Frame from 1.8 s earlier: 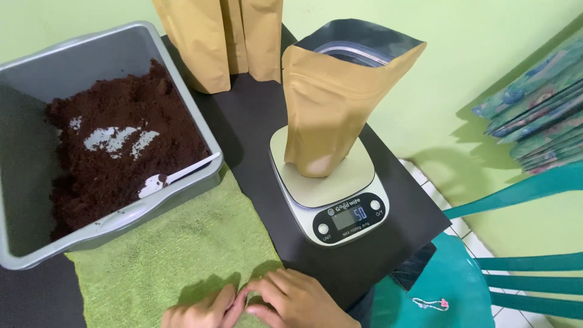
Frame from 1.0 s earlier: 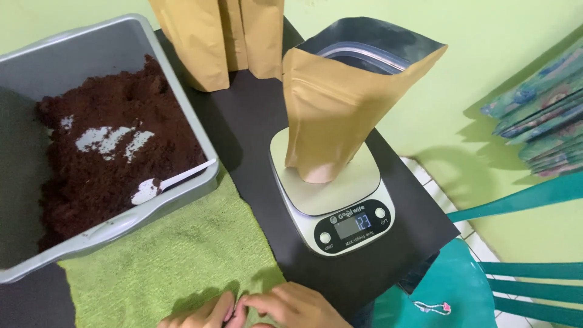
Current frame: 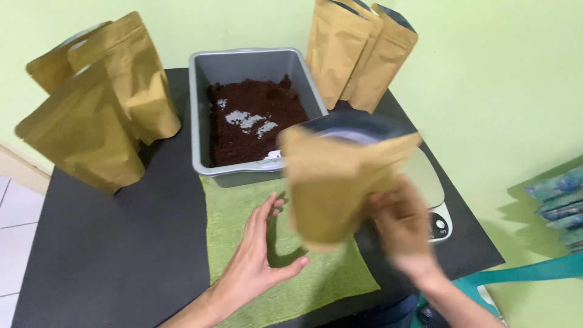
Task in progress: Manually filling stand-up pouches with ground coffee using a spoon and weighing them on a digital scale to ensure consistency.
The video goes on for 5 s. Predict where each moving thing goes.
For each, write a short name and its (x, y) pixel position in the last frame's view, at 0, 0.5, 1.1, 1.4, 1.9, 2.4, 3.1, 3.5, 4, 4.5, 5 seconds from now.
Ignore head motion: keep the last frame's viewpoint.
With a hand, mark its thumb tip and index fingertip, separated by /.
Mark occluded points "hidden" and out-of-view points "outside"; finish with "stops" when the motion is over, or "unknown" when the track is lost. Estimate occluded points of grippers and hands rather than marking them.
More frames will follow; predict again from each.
open kraft paper pouch: (339, 182) (251, 212) (195, 181) (195, 183) (201, 182) (212, 177) (219, 173) (213, 171) stops
white plastic spoon: (275, 155) (275, 155) (285, 134) (293, 114) (278, 135) (293, 110) (241, 139) (290, 100) (276, 138) (285, 99) (238, 143)
left hand: (306, 260)/(272, 195) (273, 242)/(215, 198) (228, 199)/(154, 175) (228, 200)/(161, 180) (229, 201)/(162, 179) (231, 203)/(169, 175) (233, 201)/(173, 172) (230, 200)/(168, 173) (230, 199)/(168, 173) (232, 200)/(171, 172) (233, 200)/(175, 173)
right hand: (372, 197)/(376, 202) (300, 154)/(291, 158) (301, 128)/(305, 130) (317, 119)/(307, 109) (294, 132)/(288, 136) (309, 105)/(307, 108) (253, 139)/(255, 133) (309, 106)/(313, 105) (297, 130)/(288, 139) (306, 99)/(307, 101) (280, 117)/(256, 133)

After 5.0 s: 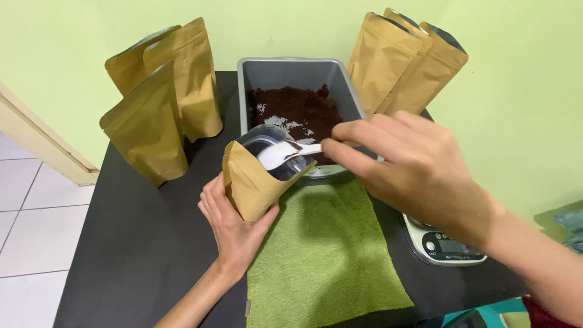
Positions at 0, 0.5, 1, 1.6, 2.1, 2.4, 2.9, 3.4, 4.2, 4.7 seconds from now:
open kraft paper pouch: (261, 176) (282, 178) (315, 203) (326, 218) (480, 158) (476, 149) (474, 151) (474, 151) (474, 151) (474, 162)
white plastic spoon: (302, 150) (344, 141) (348, 157) stops
left hand: (277, 204)/(228, 174) (314, 217)/(251, 176) (305, 232)/(277, 191) (295, 238)/(297, 231) (434, 181)/(437, 181) (436, 168)/(439, 161) (344, 251)/(347, 248) (336, 253)/(341, 252) (342, 251)/(343, 252) (323, 239)/(327, 227)
right hand: (355, 131)/(331, 144) (365, 142)/(361, 139) (360, 219)/(354, 208) (355, 239)/(354, 238) (485, 195)/(488, 195) (483, 182)/(485, 180) (400, 270)/(395, 264) (386, 272)/(383, 267) (474, 236)/(476, 224) (498, 190)/(505, 196)

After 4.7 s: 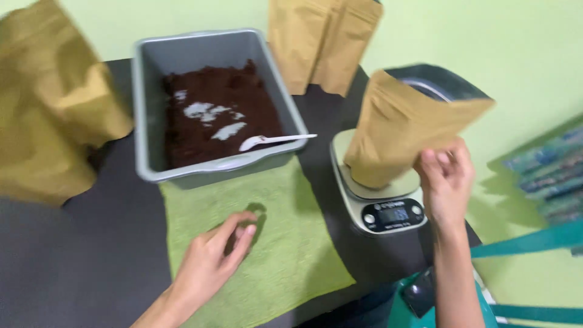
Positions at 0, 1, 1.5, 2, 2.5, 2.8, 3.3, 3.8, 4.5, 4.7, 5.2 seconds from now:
open kraft paper pouch: (404, 125) (221, 241) (216, 244) (224, 240) (224, 236) (222, 230) (239, 233) (238, 226) (198, 197) (195, 195) (208, 183)
white plastic spoon: (275, 139) (265, 142) (277, 123) (298, 231) (230, 238) (201, 236) (231, 242) (259, 248) (311, 109) (282, 124) (285, 138)
left hand: (252, 233)/(257, 219) (212, 226)/(162, 212) (215, 232)/(164, 214) (210, 225)/(163, 214) (223, 227)/(171, 213) (219, 225)/(172, 211) (228, 222)/(194, 212) (221, 223)/(172, 205) (219, 217)/(141, 197) (223, 216)/(137, 194) (256, 228)/(160, 186)
right hand: (426, 152)/(434, 157) (266, 135)/(271, 136) (297, 141)/(296, 132) (361, 271)/(335, 247) (268, 271)/(239, 247) (215, 256)/(215, 253) (272, 262)/(258, 263) (292, 251)/(272, 246) (333, 120)/(324, 117) (319, 135)/(300, 127) (299, 151)/(296, 125)

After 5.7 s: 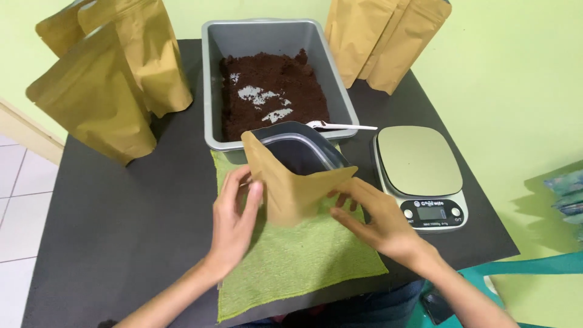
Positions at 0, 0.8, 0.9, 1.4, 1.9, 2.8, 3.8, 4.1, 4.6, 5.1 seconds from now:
open kraft paper pouch: (291, 175) (318, 157) (311, 179) (414, 155) (472, 116) (461, 120) (461, 120) (463, 128) (314, 169) (288, 239)
left hand: (258, 187)/(257, 172) (271, 189)/(271, 174) (274, 197)/(267, 174) (354, 177)/(367, 170) (429, 128)/(416, 144) (333, 236)/(333, 235) (341, 228)/(350, 218) (322, 225)/(329, 217) (312, 241)/(256, 173) (285, 224)/(246, 202)
right hand: (333, 212)/(327, 195) (350, 190)/(336, 173) (346, 196)/(333, 179) (427, 195)/(425, 195) (483, 146)/(483, 148) (505, 197)/(496, 193) (475, 167)/(477, 154) (480, 167)/(489, 173) (344, 198)/(346, 193) (350, 142)/(337, 133)

